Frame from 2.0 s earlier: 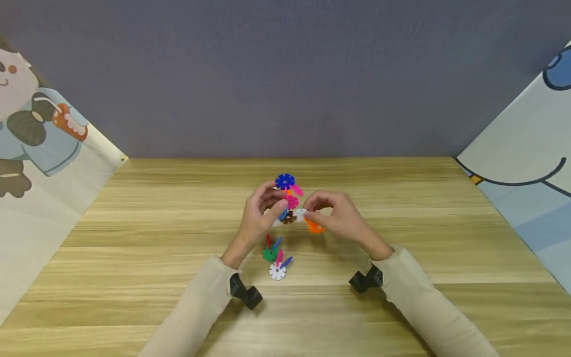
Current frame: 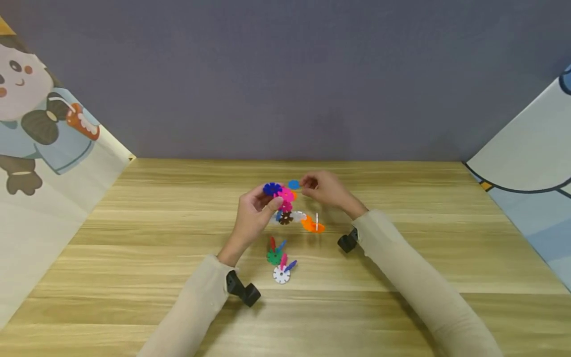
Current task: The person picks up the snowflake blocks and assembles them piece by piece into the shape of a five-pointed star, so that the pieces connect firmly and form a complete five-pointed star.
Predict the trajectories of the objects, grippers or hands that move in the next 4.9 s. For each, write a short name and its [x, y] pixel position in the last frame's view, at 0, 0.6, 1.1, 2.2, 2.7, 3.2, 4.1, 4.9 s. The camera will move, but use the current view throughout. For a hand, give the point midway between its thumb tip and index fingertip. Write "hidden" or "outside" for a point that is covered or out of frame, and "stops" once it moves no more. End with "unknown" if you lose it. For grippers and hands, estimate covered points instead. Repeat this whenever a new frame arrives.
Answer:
multicolored snowflake block chain: [286, 207] [286, 208] [287, 210] [290, 211] [294, 212] [294, 213] stops
orange snowflake block: [294, 195] [298, 201] [301, 206] [311, 206] [310, 208] [310, 207] stops
left hand: [285, 192] [285, 194] [286, 195] [291, 198] [292, 200] stops
right hand: [304, 190] [291, 198] [304, 206] [316, 205] [313, 207] [312, 206] stops

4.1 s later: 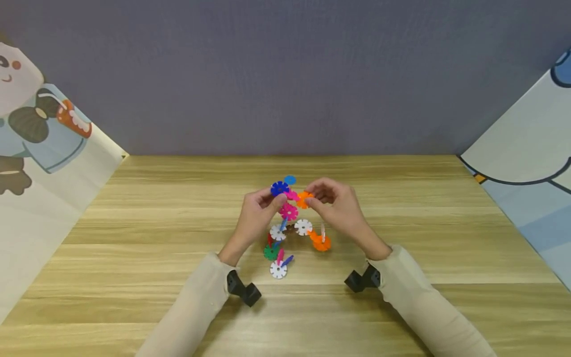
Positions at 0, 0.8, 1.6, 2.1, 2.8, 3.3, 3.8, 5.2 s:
orange snowflake block: [303, 199] [300, 201] [297, 203] [293, 200] [291, 199] [291, 199] [293, 200] [297, 204]
white, pink and navy snowflake cluster: [280, 265] [280, 265] [280, 265] [280, 265] [280, 265] [280, 269] [287, 258] [316, 194]
right hand: [308, 198] [304, 199] [299, 203] [303, 199] [283, 257] [286, 268] [288, 264] [315, 200]

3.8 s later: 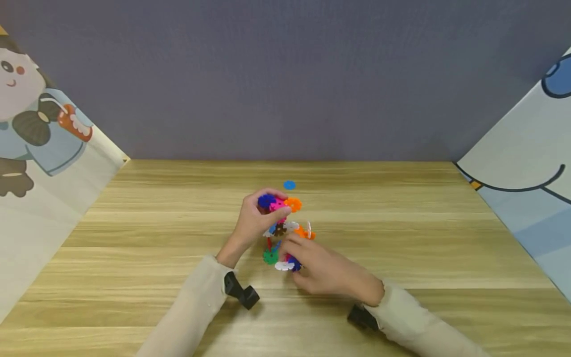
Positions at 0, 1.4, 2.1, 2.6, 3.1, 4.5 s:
multicolored snowflake block chain: [281, 222] [285, 227] [286, 230] [288, 230] [287, 226] [304, 225]
orange snowflake block: [294, 204] [298, 209] [298, 212] [300, 211] [296, 204] [315, 210]
white, pink and navy snowflake cluster: [288, 263] [317, 199] [317, 201] [318, 202] [314, 197] [333, 202]
left hand: [290, 205] [295, 211] [299, 215] [300, 214] [295, 208] [303, 208]
right hand: [289, 269] [316, 204] [318, 210] [315, 210] [307, 232] [320, 215]

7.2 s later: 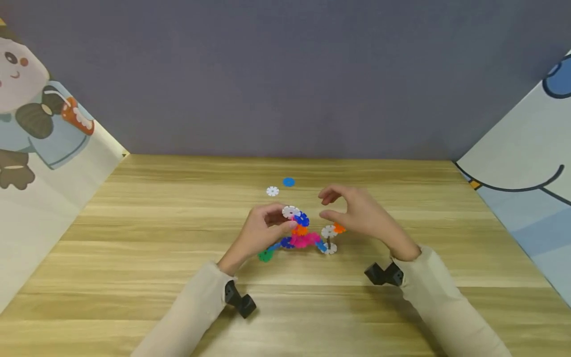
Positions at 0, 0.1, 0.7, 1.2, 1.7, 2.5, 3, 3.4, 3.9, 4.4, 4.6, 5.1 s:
multicolored snowflake block chain: [314, 240] [314, 240] [308, 255] [303, 254] [301, 252] [303, 254] [304, 251] [304, 250] [303, 249] [304, 253] [304, 253] [300, 249]
orange snowflake block: [301, 231] [300, 232] [291, 246] stops
white, pink and navy snowflake cluster: [295, 216] [294, 217] [283, 233] [278, 231] stops
light blue snowflake block: [289, 182] [289, 182] [289, 182] [289, 182] [287, 181] [313, 203] [310, 214] [299, 230] [297, 232] stops
left hand: [298, 222] [297, 224] [286, 235] [282, 233] [283, 233] [283, 235] [285, 236] [285, 232] [283, 231] [284, 231] [285, 233] [286, 236]
right hand: [323, 208] [325, 208] [320, 224] [306, 186] [289, 180] [315, 202] [317, 216] [306, 230] [304, 234] [300, 234] stops

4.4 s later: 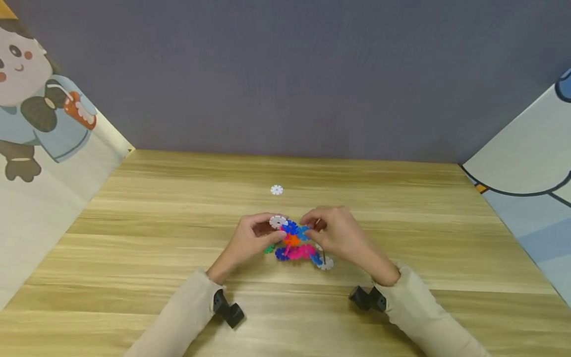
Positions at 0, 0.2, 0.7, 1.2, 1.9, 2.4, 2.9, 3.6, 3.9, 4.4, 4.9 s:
multicolored snowflake block chain: [309, 252] [309, 252] [305, 248] [307, 251] [305, 256] [293, 258] [290, 255] [287, 242] [292, 240] [296, 244] [300, 237]
orange snowflake block: [293, 241] [293, 242] [295, 243] [293, 245] [287, 252] [273, 252] [269, 247] [267, 235] [273, 232] [277, 235] [284, 233]
white, pink and navy snowflake cluster: [284, 226] [283, 227] [282, 230] [282, 230] [277, 237] [262, 235] [259, 231] [259, 220] [264, 218] [269, 220] [273, 220]
light blue snowflake block: [302, 233] [302, 234] [300, 234] [300, 236] [297, 245] [280, 247] [278, 242] [277, 228] [281, 225] [287, 227] [293, 223]
green, red and blue snowflake cluster: [269, 249] [269, 249] [269, 249] [269, 249] [269, 249] [269, 249] [273, 225] [296, 213] [304, 207] [329, 188] [315, 208]
left hand: [289, 229] [290, 231] [292, 234] [292, 232] [287, 237] [270, 239] [267, 235] [267, 222] [272, 220] [279, 224] [284, 223]
right hand: [305, 233] [304, 235] [304, 235] [302, 236] [306, 227] [287, 218] [276, 232] [299, 214] [307, 211] [325, 198] [308, 216]

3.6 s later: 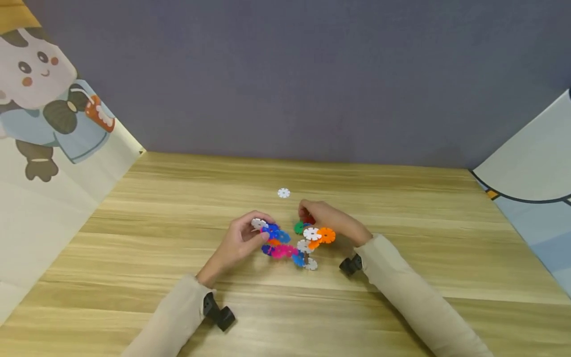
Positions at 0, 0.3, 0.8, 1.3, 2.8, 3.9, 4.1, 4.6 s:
multicolored snowflake block chain: [293, 252] [298, 250] [301, 254] [306, 247] [301, 239] [305, 243] stops
orange snowflake block: [274, 243] [279, 241] [284, 244] [291, 243] hidden [286, 236] stops
white, pink and navy snowflake cluster: [266, 228] [271, 226] [276, 229] [280, 229] [275, 228] stops
light blue snowflake block: [284, 237] [289, 234] [295, 236] [300, 233] [293, 226] [288, 223] stops
green, red and blue snowflake cluster: [303, 224] [312, 218] [338, 201] [323, 221] [312, 216] [308, 213] stops
left hand: [274, 231] [279, 229] [286, 233] [290, 232] [293, 230] [290, 226] stops
right hand: [305, 223] [314, 220] [332, 209] [315, 226] [303, 227] [316, 229] [313, 229] [308, 225]

